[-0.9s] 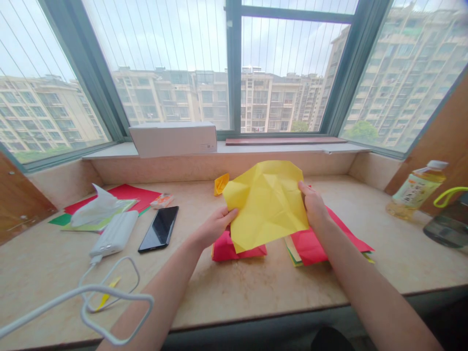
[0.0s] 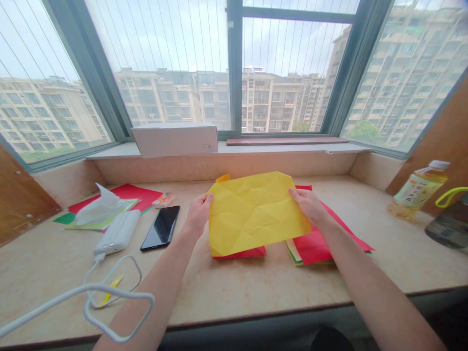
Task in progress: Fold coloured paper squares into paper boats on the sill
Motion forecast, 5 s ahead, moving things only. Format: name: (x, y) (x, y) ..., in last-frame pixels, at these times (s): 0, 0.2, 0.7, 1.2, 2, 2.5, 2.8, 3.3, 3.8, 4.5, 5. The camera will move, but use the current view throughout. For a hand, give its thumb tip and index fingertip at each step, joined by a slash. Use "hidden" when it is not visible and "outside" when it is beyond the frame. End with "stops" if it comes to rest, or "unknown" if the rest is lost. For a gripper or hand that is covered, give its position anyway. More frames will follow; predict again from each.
creased lemon-yellow paper sheet: (256, 213) (257, 211) (255, 223) (258, 222) (257, 222) (263, 205) (267, 198) (256, 188) (263, 191) (322, 225) (315, 223)
left hand: (218, 194)/(221, 195) (216, 193)/(219, 192) (221, 196)/(224, 194) (220, 196)/(223, 194) (216, 194)/(217, 195) (219, 195)/(228, 199) (230, 204)/(231, 207) (221, 197)/(222, 202) (213, 194)/(216, 200) (225, 205)/(225, 215) (238, 224)/(245, 217)
right hand: (287, 191)/(282, 196) (288, 191)/(283, 197) (287, 191)/(280, 198) (291, 189)/(286, 191) (291, 188)/(286, 187) (302, 182)/(298, 180) (309, 179)/(303, 180) (287, 193)/(281, 195) (295, 193)/(289, 197) (347, 239)/(352, 257) (288, 227)/(290, 213)

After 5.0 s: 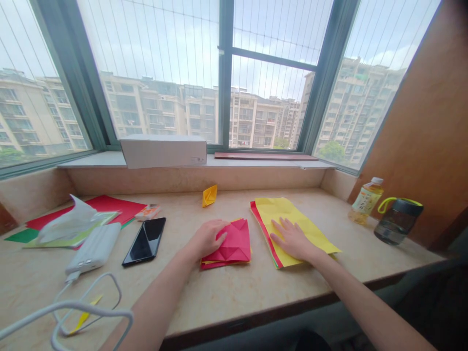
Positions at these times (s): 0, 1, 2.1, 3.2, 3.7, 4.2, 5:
golden-yellow origami paper: (210, 196) (210, 196) (217, 194) (244, 206) (239, 220) stops
left hand: (226, 234)/(232, 227) (225, 234)/(223, 238) (209, 202)/(212, 198) (217, 221)/(224, 217) (220, 224)/(220, 230) (219, 230)/(222, 232) (219, 225)/(222, 225)
right hand: (271, 235)/(273, 223) (264, 213)/(266, 207) (261, 214)/(262, 207) (258, 210)/(255, 204) (254, 221)/(251, 213) (257, 220)/(250, 219) (259, 216)/(256, 218)

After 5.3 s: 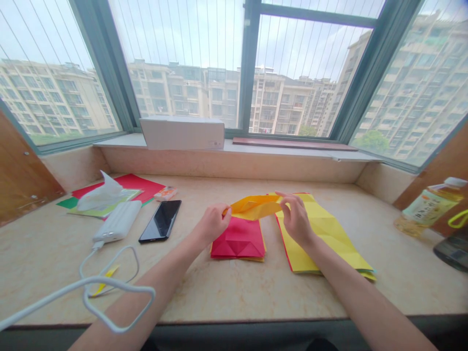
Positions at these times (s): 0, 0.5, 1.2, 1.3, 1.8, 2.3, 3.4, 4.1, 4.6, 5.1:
golden-yellow origami paper: (254, 207) (256, 206) (247, 210) (246, 208) (245, 206) (250, 210) (255, 209) (260, 211) (268, 212) (279, 223)
left hand: (230, 210)/(231, 216) (232, 207)/(234, 214) (226, 205)/(228, 210) (225, 205)/(228, 208) (224, 196)/(233, 207) (235, 214)/(240, 208) (236, 210)/(241, 203) (228, 200)/(228, 211) (234, 206)/(228, 218) (239, 212)/(234, 223)
right hand: (282, 205)/(280, 207) (289, 209)/(287, 210) (264, 222)/(258, 224) (266, 221)/(260, 226) (271, 221)/(262, 230) (268, 218)/(261, 212) (278, 206)/(274, 201) (294, 193)/(292, 197) (298, 191)/(297, 196) unknown

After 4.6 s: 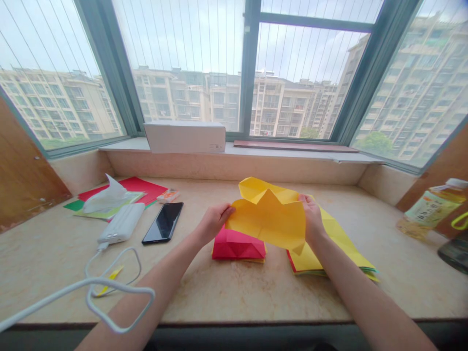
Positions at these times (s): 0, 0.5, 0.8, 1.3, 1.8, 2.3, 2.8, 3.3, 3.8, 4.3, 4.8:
golden-yellow origami paper: (268, 214) (280, 225) (285, 226) (280, 222) (269, 239) (256, 237) (258, 237) (314, 221) (305, 230) (303, 226) (310, 226)
stack of large coloured paper sheets: (333, 244) (333, 244) (333, 244) (333, 244) (333, 244) (333, 244) (333, 244) (333, 244) (333, 244) (333, 244) (291, 242)
left hand: (235, 209)/(229, 220) (240, 214)/(235, 225) (242, 215)/(241, 224) (238, 218)/(237, 228) (231, 205)/(243, 217) (224, 198)/(227, 206) (209, 190)/(214, 192) (224, 207)/(223, 215) (237, 234)/(243, 231) (240, 237)/(245, 235) unknown

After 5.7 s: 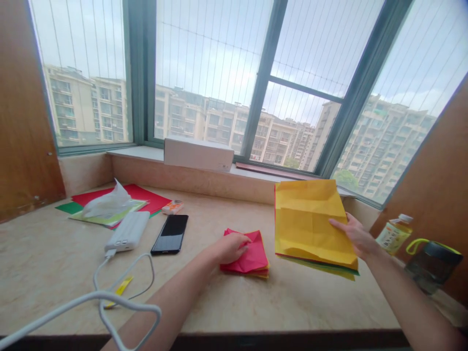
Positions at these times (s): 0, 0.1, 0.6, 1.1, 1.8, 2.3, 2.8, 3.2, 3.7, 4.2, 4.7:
golden-yellow origami paper: (312, 220) (318, 207) (249, 218) (255, 220) (254, 197) (257, 211) (253, 216) (252, 213) (261, 208) stops
stack of large coloured paper sheets: (312, 225) (319, 211) (264, 219) (278, 216) (272, 197) (268, 213) (259, 218) (257, 215) (266, 209) stops
right hand: (328, 220)/(330, 213) (335, 211)/(339, 203) (263, 216)/(269, 204) (268, 217)/(267, 208) (264, 215)/(262, 211) (272, 219)/(270, 213) (264, 216)/(267, 208) (267, 216)/(265, 212) (261, 243)/(256, 235) (272, 236)/(266, 237) (273, 236)/(265, 236)

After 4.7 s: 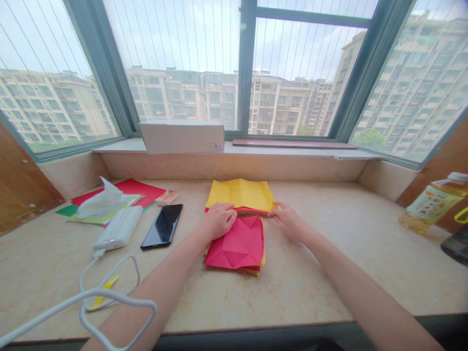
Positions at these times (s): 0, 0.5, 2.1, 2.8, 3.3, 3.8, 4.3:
creased red paper square: (236, 244) (236, 244) (237, 244) (246, 227) (255, 225) (265, 237) (272, 243)
right hand: (274, 217)/(266, 217) (274, 216)/(265, 215) (261, 226)/(257, 218) (273, 204)/(274, 205) (271, 211)/(266, 207) (271, 219)/(272, 219) (276, 217)/(280, 219)

